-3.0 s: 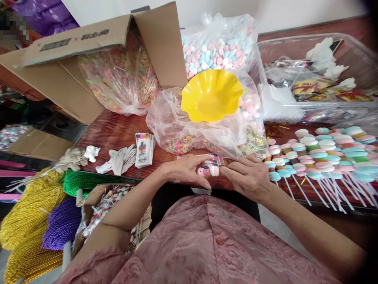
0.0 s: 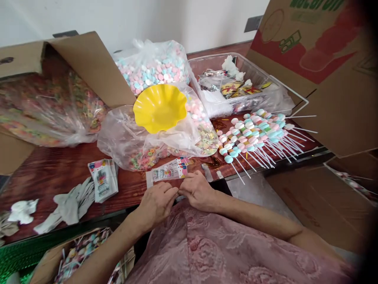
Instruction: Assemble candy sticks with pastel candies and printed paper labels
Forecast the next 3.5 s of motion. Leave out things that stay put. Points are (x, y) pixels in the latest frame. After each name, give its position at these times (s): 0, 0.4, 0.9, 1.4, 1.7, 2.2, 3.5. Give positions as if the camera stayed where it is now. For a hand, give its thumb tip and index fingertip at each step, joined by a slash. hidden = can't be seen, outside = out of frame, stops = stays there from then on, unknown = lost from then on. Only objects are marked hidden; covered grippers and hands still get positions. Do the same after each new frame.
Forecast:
pastel candy skewer: (163, 189) (163, 188) (175, 177) (176, 172) (176, 169) (174, 202) (161, 165)
printed clear candy wrapper: (162, 193) (162, 192) (174, 180) (175, 174) (175, 171) (173, 204) (160, 163)
gold twist tie: hidden hidden (204, 155) (189, 163) (179, 168) (182, 184) hidden
left hand: (177, 195)/(177, 200) (168, 178)/(168, 188) (180, 177)/(180, 183) (181, 170)/(181, 180) (177, 168)/(179, 177) (186, 189)/(186, 195) unknown
right hand: (177, 191)/(183, 197) (220, 167)/(221, 170) (208, 156)/(208, 159) (187, 171)/(173, 168) (181, 172)/(179, 163) (188, 189)/(190, 193) (167, 175)/(171, 181)

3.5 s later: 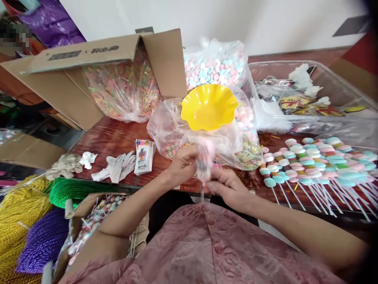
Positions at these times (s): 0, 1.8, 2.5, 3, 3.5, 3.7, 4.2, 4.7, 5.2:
pastel candy skewer: hidden hidden hidden hidden (268, 164) (245, 166) (241, 174) (236, 174) (230, 176)
printed clear candy wrapper: (199, 168) (199, 168) (202, 165) (209, 165) (204, 167) (204, 166) (205, 166) (203, 165) (202, 165)
right hand: (208, 174)/(211, 182) (260, 182)/(253, 178) outside (319, 182)/(320, 183) (293, 185)/(293, 179) (268, 181)/(266, 177) (263, 189)/(262, 187) (256, 190)/(255, 188) (252, 190)/(251, 189)

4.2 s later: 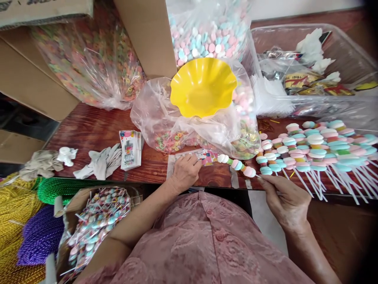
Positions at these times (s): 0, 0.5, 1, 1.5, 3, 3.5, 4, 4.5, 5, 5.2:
pastel candy skewer: (236, 165) (231, 166) (225, 168) (224, 166) (232, 175) (224, 177) (220, 174) (218, 171) (232, 167) (224, 172)
left hand: (197, 164)/(199, 167) (200, 164)/(198, 167) (195, 163)/(196, 167) (188, 163)/(189, 166) (196, 169)/(193, 173) (198, 171)/(194, 175) (197, 170)/(194, 175) (197, 170)/(194, 174) (200, 171)/(196, 173) (200, 171)/(197, 173)
right hand: (260, 181)/(258, 179) (252, 182)/(251, 180) (248, 182)/(247, 180) (247, 182)/(247, 181) (263, 188)/(259, 189) (250, 184)/(246, 189) (239, 176)/(239, 186) (234, 171)/(239, 179) (267, 178)/(263, 180) (253, 179)/(253, 185)

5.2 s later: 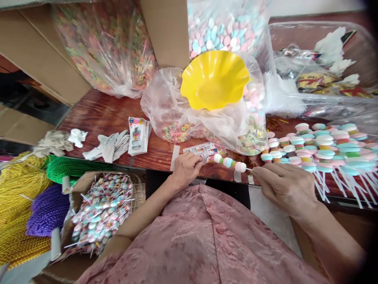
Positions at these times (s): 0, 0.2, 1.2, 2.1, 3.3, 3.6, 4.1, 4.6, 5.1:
pastel candy skewer: (229, 163) (228, 169) (223, 175) (208, 161) (202, 160) (204, 162) (204, 168) (205, 164) (212, 146)
printed clear candy wrapper: (201, 152) (202, 154) (205, 174) (194, 157) (195, 158) (194, 158) (196, 163) (199, 162) (191, 131)
left hand: (205, 162)/(201, 164) (204, 164)/(202, 167) (208, 189)/(219, 163) (195, 162)/(195, 153) (197, 158)/(196, 156) (194, 161)/(195, 158) (205, 170)/(198, 166) (206, 168)/(200, 165) (203, 155)/(193, 145)
right hand: (257, 171)/(257, 178) (256, 171)/(253, 177) (251, 181)/(247, 182) (229, 170)/(227, 173) (224, 165)/(217, 165) (225, 169)/(219, 169) (227, 177)/(219, 179) (225, 168)/(220, 170) (232, 160)/(228, 161)

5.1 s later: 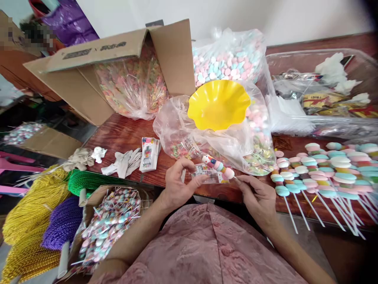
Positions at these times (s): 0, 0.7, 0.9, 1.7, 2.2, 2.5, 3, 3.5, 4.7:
pastel candy skewer: (218, 166) (204, 168) (200, 170) (198, 169) (201, 168) (197, 168) (196, 161) (197, 159) (196, 168)
printed clear candy wrapper: (197, 152) (183, 154) (185, 152) (186, 155) (186, 157) (185, 156) (183, 148) (184, 147) (184, 158)
left hand: (207, 176)/(199, 165) (182, 139)/(191, 151) (188, 140)/(195, 156) (185, 144)/(194, 157) (184, 145)/(195, 158) (181, 151)/(196, 163) (181, 142)/(188, 145) (174, 132)/(184, 147) (174, 142)/(185, 153)
right hand: (238, 181)/(235, 182) (218, 183)/(218, 188) (215, 186)/(212, 187) (209, 185)/(209, 191) (217, 183)/(212, 180) (209, 184)/(206, 188) (211, 179)/(208, 180) (221, 174)/(211, 167) (224, 177)/(214, 172)

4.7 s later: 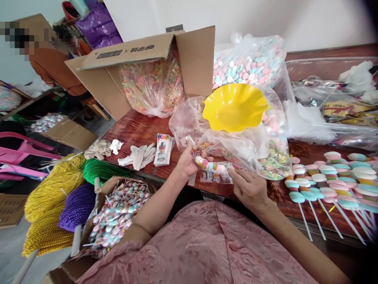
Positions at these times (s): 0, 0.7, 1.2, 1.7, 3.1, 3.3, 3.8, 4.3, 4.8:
pastel candy skewer: (210, 166) (206, 163) (203, 163) (199, 159) (236, 217) (235, 211) (237, 178) (250, 174) (239, 167)
printed clear candy wrapper: (198, 155) (198, 154) (196, 156) (197, 157) (236, 217) (235, 211) (239, 177) (251, 172) (240, 165)
left hand: (189, 140)/(200, 151) (206, 148)/(207, 160) (205, 149)/(205, 154) (205, 149)/(202, 163) (216, 202)/(213, 205) (215, 202)/(214, 204) (224, 187)/(221, 193) (245, 187)/(236, 189) (236, 182)/(229, 184)
right hand: (237, 177)/(228, 172) (224, 180)/(217, 175) (221, 177)/(216, 177) (216, 177)/(215, 183) unknown

